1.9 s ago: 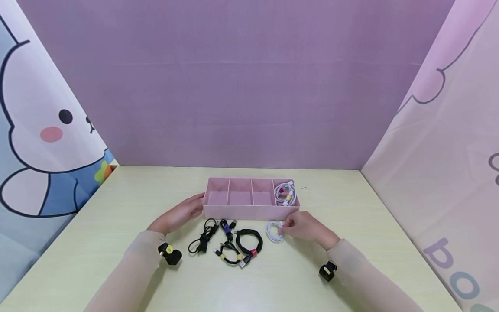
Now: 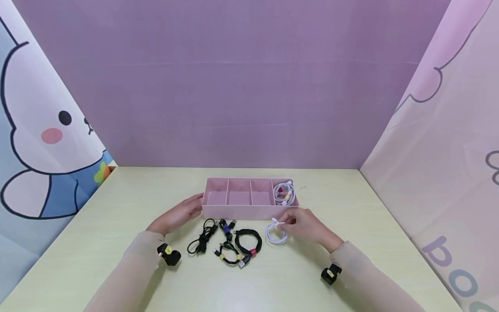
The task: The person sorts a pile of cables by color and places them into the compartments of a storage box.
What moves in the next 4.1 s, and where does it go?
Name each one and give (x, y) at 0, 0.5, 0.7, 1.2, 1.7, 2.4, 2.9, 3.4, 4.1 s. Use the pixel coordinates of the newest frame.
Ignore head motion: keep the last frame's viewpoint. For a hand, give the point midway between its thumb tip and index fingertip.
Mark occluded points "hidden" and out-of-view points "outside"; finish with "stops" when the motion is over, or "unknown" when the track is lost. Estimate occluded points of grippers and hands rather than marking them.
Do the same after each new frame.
coiled white cable: (276, 232) (276, 230) (277, 229) (276, 225) (277, 219) (278, 213) (279, 208) (281, 203) (282, 198)
right hand: (277, 228) (278, 226) (279, 225) (280, 220) (281, 215) (282, 209) (284, 204) (286, 200) (287, 196)

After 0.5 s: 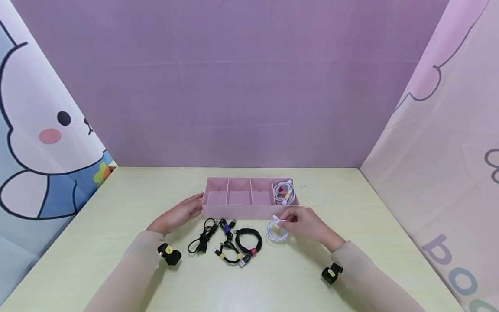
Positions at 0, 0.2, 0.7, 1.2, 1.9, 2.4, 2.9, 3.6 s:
coiled white cable: (277, 230) (277, 228) (277, 224) (277, 218) (278, 212) (280, 207) (281, 202) (283, 197)
right hand: (278, 225) (279, 224) (280, 219) (282, 214) (282, 209) (284, 203) (286, 199) (287, 195)

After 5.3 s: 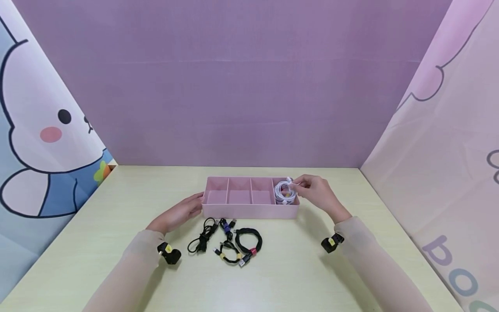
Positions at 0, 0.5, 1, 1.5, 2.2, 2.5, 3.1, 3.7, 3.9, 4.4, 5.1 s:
right hand: (290, 187) (291, 185) (293, 186) (292, 188) (286, 193) (284, 195) (278, 203) (271, 212) (268, 216) (261, 222) (255, 232)

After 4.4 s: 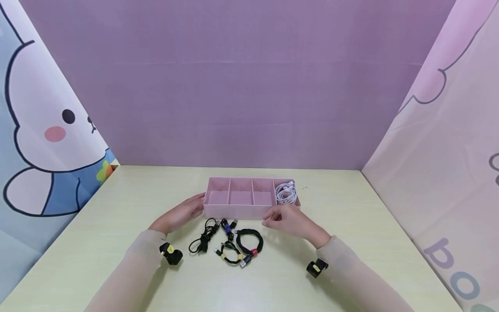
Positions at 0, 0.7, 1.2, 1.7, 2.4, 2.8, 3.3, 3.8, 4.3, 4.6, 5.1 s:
coiled black cable with red tie: (249, 244) (249, 244) (249, 244) (249, 243) (250, 244) (250, 244) (251, 242) (251, 240) (253, 238) (253, 236) (254, 230)
right hand: (262, 223) (256, 233) (254, 235) (253, 236) (255, 237) (255, 236) (255, 235) (256, 233) (256, 230) (257, 228) (259, 223)

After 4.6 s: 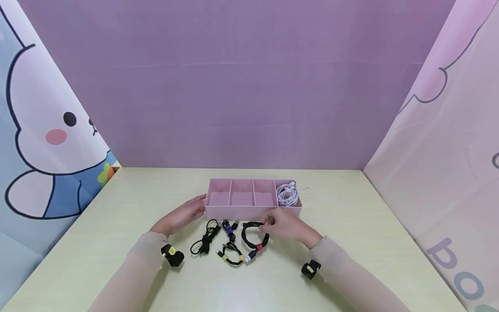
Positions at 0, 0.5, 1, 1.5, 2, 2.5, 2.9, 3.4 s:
coiled black cable with red tie: (255, 237) (256, 231) (256, 227) (256, 220) (257, 214) (255, 206) (252, 201) (250, 198)
right hand: (259, 229) (260, 224) (261, 219) (262, 213) (263, 208) (261, 199) (258, 195) (256, 191)

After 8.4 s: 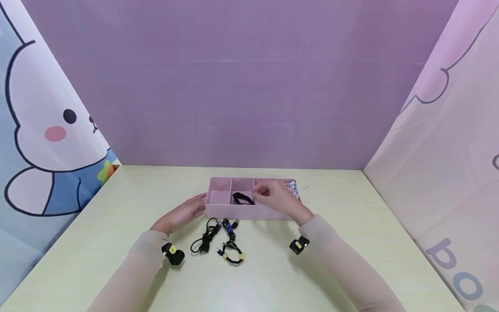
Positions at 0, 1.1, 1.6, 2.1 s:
right hand: (252, 195) (252, 206) (251, 212) (247, 224)

